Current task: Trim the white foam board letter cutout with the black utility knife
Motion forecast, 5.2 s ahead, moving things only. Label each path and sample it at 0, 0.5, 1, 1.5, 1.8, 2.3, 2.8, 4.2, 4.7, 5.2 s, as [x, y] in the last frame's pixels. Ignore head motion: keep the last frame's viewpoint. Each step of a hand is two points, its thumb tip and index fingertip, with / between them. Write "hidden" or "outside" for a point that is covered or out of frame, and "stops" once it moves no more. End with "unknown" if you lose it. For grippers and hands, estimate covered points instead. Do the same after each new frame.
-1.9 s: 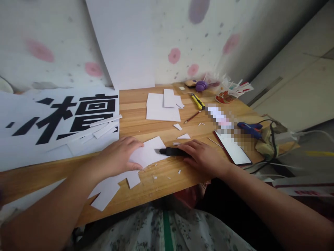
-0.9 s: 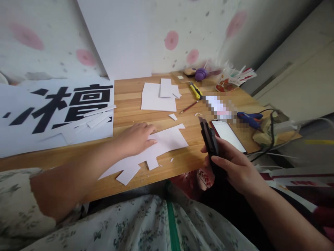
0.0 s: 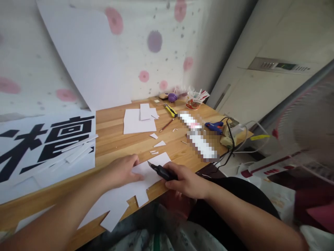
white foam board letter cutout: [121, 195] [125, 191] [137, 171] [140, 172] [142, 171] [140, 174] stops
black utility knife: [166, 174] [174, 171] [186, 139] [186, 149] [176, 142] [175, 142] [172, 150] [182, 152] [176, 162] [173, 162]
left hand: [142, 175]/[137, 168] [151, 164]/[146, 163] [149, 135]/[150, 135] [151, 136]/[156, 134] [151, 144]/[157, 140] [151, 144]/[158, 138] [151, 144]/[159, 139] [151, 145]/[156, 141] stops
right hand: [165, 186]/[161, 178] [173, 184]/[167, 173] [184, 146]/[171, 134] [184, 136]/[176, 148] [176, 139]/[172, 145] [174, 142]/[170, 148] [171, 152]/[168, 156] [184, 155]/[176, 156] [170, 164]/[166, 162] [166, 162]/[164, 164]

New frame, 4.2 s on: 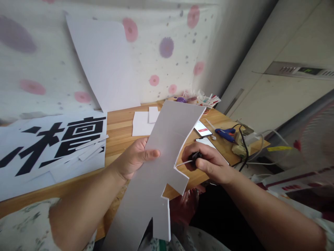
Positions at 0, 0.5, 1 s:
black utility knife: [194, 160] [187, 170] [183, 170]
right hand: [197, 164]/[186, 164] [180, 172]/[176, 169] [176, 169]/[174, 171]

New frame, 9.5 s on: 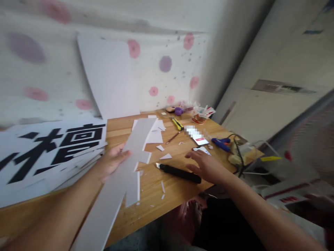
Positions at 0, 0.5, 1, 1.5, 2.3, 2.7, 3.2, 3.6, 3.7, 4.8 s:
white foam board letter cutout: [121, 178] [118, 183] [122, 190] [139, 180] [138, 183] [138, 184] [136, 186] stops
black utility knife: [178, 173] [173, 167] [187, 161] [186, 164] [178, 161] [177, 163] [175, 167] [175, 169] [174, 169] [176, 179]
left hand: [135, 151]/[137, 147] [131, 163]/[137, 145] [142, 169]/[147, 147] [150, 167]/[152, 136] [149, 172]/[152, 138] [150, 173]/[154, 140] [149, 173]/[154, 141] stops
right hand: [187, 163]/[185, 158] [177, 171]/[174, 169] [176, 165]/[180, 160] [185, 175]/[178, 168] [166, 167]/[164, 162] [166, 170]/[163, 165] [164, 173]/[163, 169] [165, 176]/[163, 171] [164, 176]/[163, 172] [168, 196]/[169, 189]

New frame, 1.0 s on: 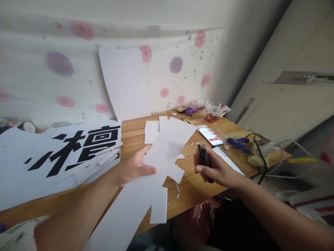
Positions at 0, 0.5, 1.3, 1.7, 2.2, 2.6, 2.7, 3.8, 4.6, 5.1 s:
white foam board letter cutout: [144, 187] [158, 178] [158, 181] [158, 182] [157, 184] [156, 185] [156, 185] [157, 186] [155, 182] [157, 184]
black utility knife: [205, 162] [204, 165] [195, 162] [194, 164] [192, 168] [191, 169] [191, 170] [194, 180] [200, 180] [199, 183]
left hand: [161, 168]/[163, 147] [168, 167]/[168, 137] [168, 171]/[168, 139] [169, 172]/[170, 140] [169, 173]/[170, 142] [168, 173]/[170, 142] [168, 173]/[170, 142] [168, 175]/[171, 144] [164, 170]/[163, 135] [164, 173]/[163, 135]
right hand: [193, 166]/[197, 161] [203, 176]/[195, 169] [183, 167]/[180, 162] [183, 170]/[180, 165] [181, 174]/[180, 169] [182, 176]/[180, 171] [181, 177]/[180, 172] [187, 196]/[187, 190] [191, 181]/[194, 183] [191, 186]/[194, 187]

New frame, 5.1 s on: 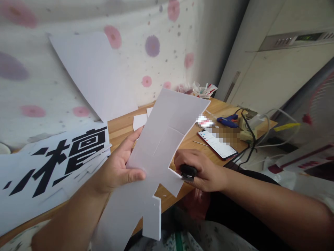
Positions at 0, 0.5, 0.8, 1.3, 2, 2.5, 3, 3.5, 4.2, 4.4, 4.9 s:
right hand: [180, 177]/[183, 178] [178, 178]/[181, 178] [178, 178]/[180, 179] [180, 177]/[180, 176] [177, 176]/[181, 178] [177, 180]/[181, 180] [181, 179]/[180, 179] [181, 176]/[180, 177] [178, 177]/[178, 178] [178, 172]/[178, 173] [177, 179]/[179, 180]

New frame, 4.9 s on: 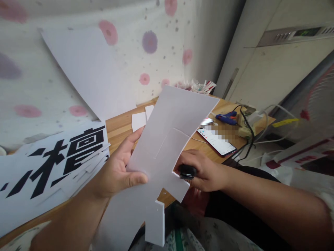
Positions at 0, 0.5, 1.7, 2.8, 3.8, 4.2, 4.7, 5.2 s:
white foam board letter cutout: [142, 188] [144, 189] [144, 188] [145, 191] [146, 190] [145, 185] [147, 179] [151, 181]
black utility knife: [187, 171] [186, 173] [183, 171] [188, 171] [183, 171] [189, 157] [188, 160] [213, 142]
left hand: [148, 174]/[144, 129] [148, 175]/[140, 128] [149, 175]/[145, 130] [151, 178]/[148, 131] [152, 175]/[148, 130] [152, 169]/[148, 129] [159, 163]/[151, 132] [165, 167]/[156, 134]
right hand: [177, 177]/[180, 178] [177, 178]/[179, 178] [176, 176]/[174, 176] [175, 177]/[177, 178] [174, 169]/[174, 172] [174, 157]/[177, 159] [171, 158]/[176, 163] [203, 125]/[200, 130]

